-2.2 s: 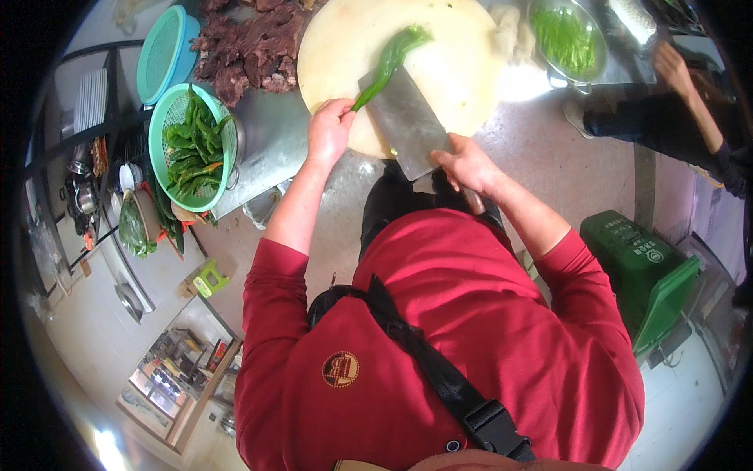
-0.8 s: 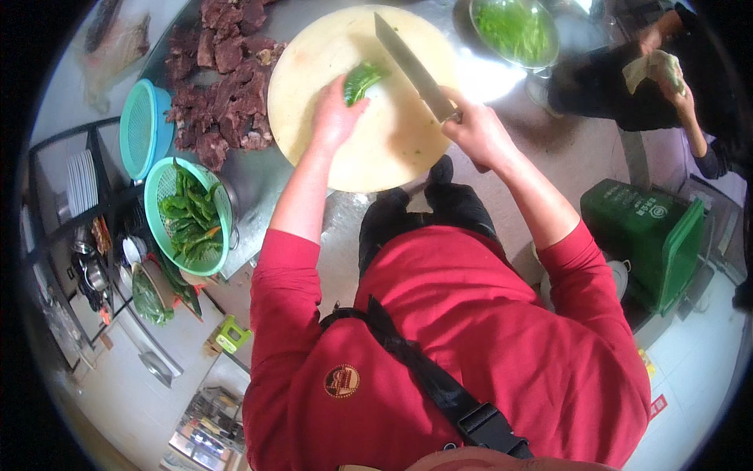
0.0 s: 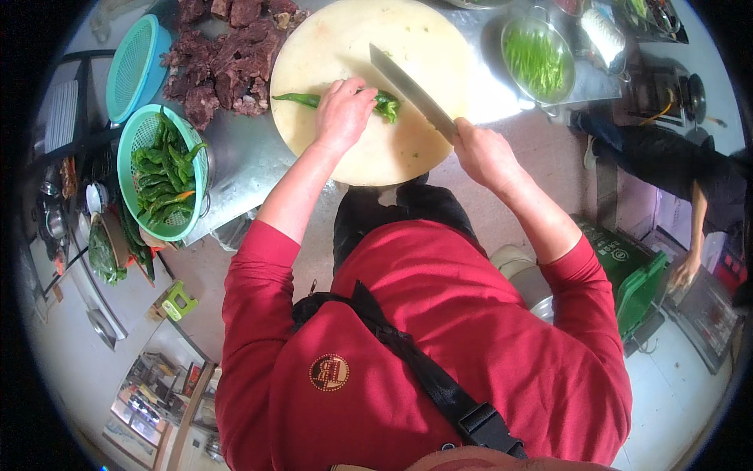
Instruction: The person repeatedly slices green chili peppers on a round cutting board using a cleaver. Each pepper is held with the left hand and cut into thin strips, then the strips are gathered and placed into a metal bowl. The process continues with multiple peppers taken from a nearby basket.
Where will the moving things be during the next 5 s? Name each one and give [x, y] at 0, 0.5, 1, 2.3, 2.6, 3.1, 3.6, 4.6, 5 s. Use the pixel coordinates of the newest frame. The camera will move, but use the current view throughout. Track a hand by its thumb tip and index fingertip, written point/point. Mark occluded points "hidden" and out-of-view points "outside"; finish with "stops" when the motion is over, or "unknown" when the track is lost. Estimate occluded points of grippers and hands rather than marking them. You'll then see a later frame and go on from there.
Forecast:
steel cleaver: [416, 97] [402, 102] [398, 105] [399, 117] [399, 114] [386, 113] [385, 116] [368, 115] [366, 116]
green chili pepper: [337, 102] [335, 103] [332, 102] [333, 103] [335, 101] [326, 100] [328, 99] [318, 101] [314, 101]
left hand: [370, 101]/[370, 92] [368, 106]/[373, 102] [366, 107]/[372, 99] [364, 110]/[368, 107] [352, 101]/[354, 94] [348, 106]/[352, 101] [346, 105]/[351, 100] [332, 111]/[332, 107] [331, 113]/[334, 104]
right hand: [456, 134]/[462, 134] [456, 141]/[459, 136] [453, 145]/[454, 142] [448, 158]/[449, 155] [448, 156]/[450, 152] [437, 158]/[436, 152] [436, 161]/[436, 156] [417, 158]/[418, 151] [420, 158]/[420, 152]

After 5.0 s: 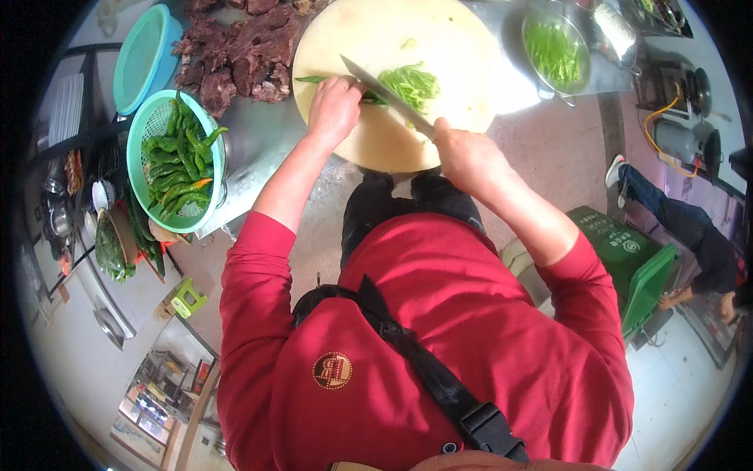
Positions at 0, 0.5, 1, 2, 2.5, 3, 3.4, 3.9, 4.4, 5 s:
steel cleaver: [394, 101] [388, 99] [414, 91] [403, 96] [401, 96] [399, 97] [397, 93] [389, 101] [386, 104] [383, 104]
green chili pepper: [338, 87] [336, 88] [365, 93] [373, 99] [373, 98] [371, 98] [366, 96] [362, 97] stops
right hand: [449, 144]/[448, 138] [440, 138]/[441, 133] [460, 126]/[468, 122] [460, 130]/[461, 126] [459, 129]/[460, 125] [453, 129]/[456, 126] [451, 128]/[454, 123] [443, 133]/[446, 129] [445, 140]/[444, 136] [440, 136]/[440, 131]

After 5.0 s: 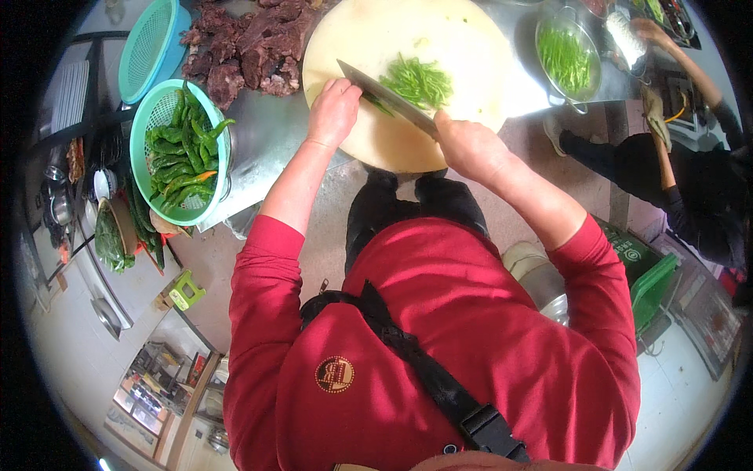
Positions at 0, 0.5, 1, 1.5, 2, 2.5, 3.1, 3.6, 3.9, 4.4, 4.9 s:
steel cleaver: [394, 102] [393, 107] [444, 93] [446, 114] [578, 116] [586, 142] [425, 72] [419, 69] [418, 69] [417, 71] [478, 96]
pile of green pepper strips: [418, 82] [418, 82] [400, 92] [433, 67] [585, 51] [545, 57] stops
long green chili pepper: hidden hidden hidden hidden hidden hidden hidden [187, 119] [164, 109] [247, 60] [356, 80]
left hand: [355, 98]/[356, 95] [354, 100]/[357, 97] [351, 100]/[345, 88] [456, 84]/[442, 59] [580, 58]/[575, 40] [538, 67]/[546, 37] [184, 167]/[176, 157] [181, 139]/[181, 117] [139, 134]/[136, 117] [262, 74]/[274, 66] [367, 88]/[362, 79]
right hand: [451, 137]/[450, 132] [433, 139]/[443, 134] [484, 120]/[482, 123] [454, 145]/[454, 141] [568, 159]/[564, 156] [578, 177]/[575, 177] [446, 107]/[452, 112] [437, 105]/[443, 112] [436, 106]/[445, 113] [436, 105]/[442, 112] [491, 134]/[491, 137]

